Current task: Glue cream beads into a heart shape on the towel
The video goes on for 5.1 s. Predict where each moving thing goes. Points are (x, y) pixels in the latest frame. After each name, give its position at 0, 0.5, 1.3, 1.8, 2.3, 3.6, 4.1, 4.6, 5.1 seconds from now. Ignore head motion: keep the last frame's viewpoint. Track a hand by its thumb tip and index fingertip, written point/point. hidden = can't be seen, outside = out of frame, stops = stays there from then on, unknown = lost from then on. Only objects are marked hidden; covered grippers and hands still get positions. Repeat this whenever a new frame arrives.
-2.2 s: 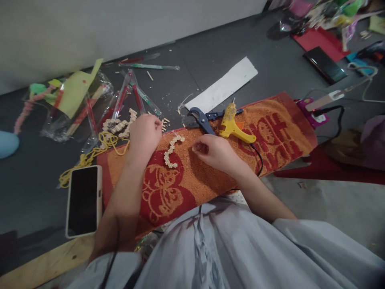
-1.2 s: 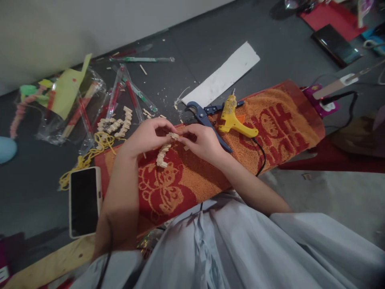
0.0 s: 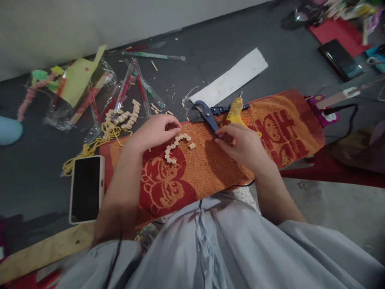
small cream bead cluster: (192, 146) (191, 146) (196, 145) (199, 147) (193, 151) (193, 151) (192, 148) (192, 143) (194, 136)
left hand: (180, 131)/(180, 132) (176, 148)/(174, 142) (180, 146)/(181, 143) (186, 133)/(185, 134) (185, 134)/(184, 135) (185, 133)/(185, 134) (191, 147)/(193, 145) (197, 148)/(195, 145) (197, 138)/(193, 137)
right hand: (218, 139)/(215, 136) (187, 149)/(194, 146) (193, 147)/(196, 144) (203, 149)/(202, 149) (196, 154)/(196, 154) (193, 153)/(195, 153) (190, 152)/(194, 149) (193, 144)/(196, 145) (206, 131)/(210, 136)

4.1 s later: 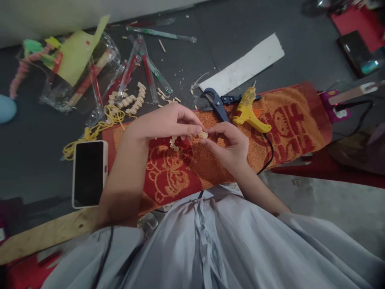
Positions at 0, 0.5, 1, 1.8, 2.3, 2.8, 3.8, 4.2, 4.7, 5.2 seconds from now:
small cream bead cluster: (203, 135) (205, 130) (206, 122) (187, 108) (189, 111) (219, 105) (206, 139) (203, 140) stops
left hand: (203, 134)/(203, 133) (210, 135)/(204, 133) (209, 125)/(203, 124) (186, 112)/(183, 111) (187, 114)/(185, 114) (159, 98)/(161, 101) (171, 109)/(172, 111) (179, 113)/(178, 116) (178, 114)/(178, 117) (189, 118)/(188, 120)
right hand: (200, 139)/(204, 136) (207, 130)/(208, 132) (220, 118)/(221, 124) (204, 91)/(199, 93) (193, 112)/(187, 113) (220, 110)/(212, 106) (206, 142)/(202, 140) (202, 143)/(200, 139) (215, 143)/(217, 146) (201, 145)/(205, 143)

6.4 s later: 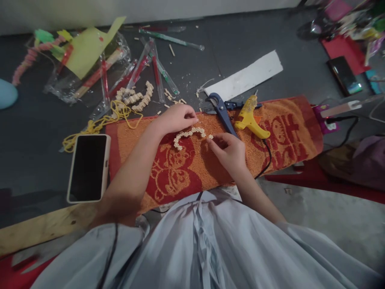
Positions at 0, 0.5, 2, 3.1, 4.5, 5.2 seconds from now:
small cream bead cluster: (211, 137) (204, 140) stops

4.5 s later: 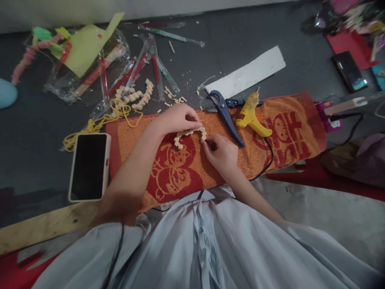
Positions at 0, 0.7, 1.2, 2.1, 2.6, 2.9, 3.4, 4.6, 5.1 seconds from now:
left hand: (200, 126)/(197, 128) (200, 126)/(197, 128) (200, 126)/(197, 128) (201, 126)/(197, 128) (200, 125)/(198, 128) (200, 126)/(197, 128) (200, 126)/(197, 128) (180, 149)/(179, 129) (181, 148)/(181, 131)

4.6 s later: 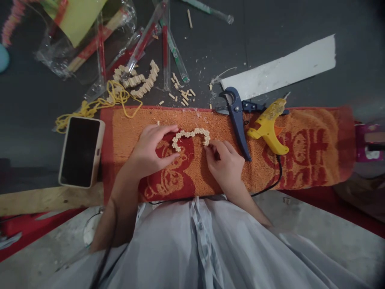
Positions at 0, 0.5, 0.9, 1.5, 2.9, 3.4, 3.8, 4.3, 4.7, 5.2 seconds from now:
curved chain of glued cream beads: (190, 134) (190, 134) (190, 134) (190, 133) (190, 133) (189, 133) (184, 130) (174, 132) stops
small cream bead cluster: (206, 143) (206, 143) (206, 142) (207, 143) (209, 142) (211, 138) (207, 136) (196, 135) stops
left hand: (177, 151)/(179, 129) (178, 150)/(181, 131) (178, 150)/(182, 131) (177, 150)/(181, 130) (177, 150)/(179, 130) (177, 150)/(180, 130) (172, 148)/(174, 127) (163, 150)/(163, 130) stops
right hand: (208, 146)/(207, 146) (208, 146)/(207, 147) (208, 146)/(207, 147) (208, 147)/(207, 147) (209, 146)/(210, 147) (208, 143)/(210, 141) (206, 141)/(206, 138) (193, 140)/(194, 138) stops

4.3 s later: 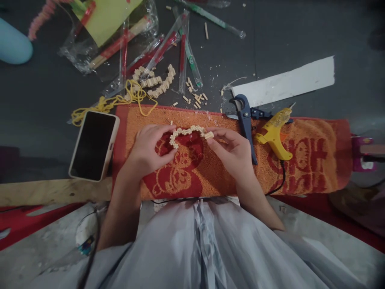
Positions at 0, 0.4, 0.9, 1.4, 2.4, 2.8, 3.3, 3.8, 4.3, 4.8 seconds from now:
small cream bead cluster: (209, 135) (208, 135) (208, 136) (205, 147) (203, 143) (203, 145) (203, 145) (200, 144) stops
left hand: (175, 148)/(176, 129) (174, 149)/(176, 130) (175, 150)/(176, 131) (176, 150)/(176, 130) (165, 146)/(169, 132) (164, 145)/(169, 134) (159, 144)/(166, 131) (164, 144)/(169, 134) (167, 150)/(171, 133) (171, 151)/(173, 131)
right hand: (207, 140)/(207, 138) (205, 140)/(205, 138) (207, 140)/(207, 138) (205, 151)/(208, 153) (202, 149)/(204, 148) (201, 149)/(203, 149) (203, 150)/(203, 149) (199, 148)/(200, 146) (201, 148)/(202, 149) (201, 145)/(200, 147)

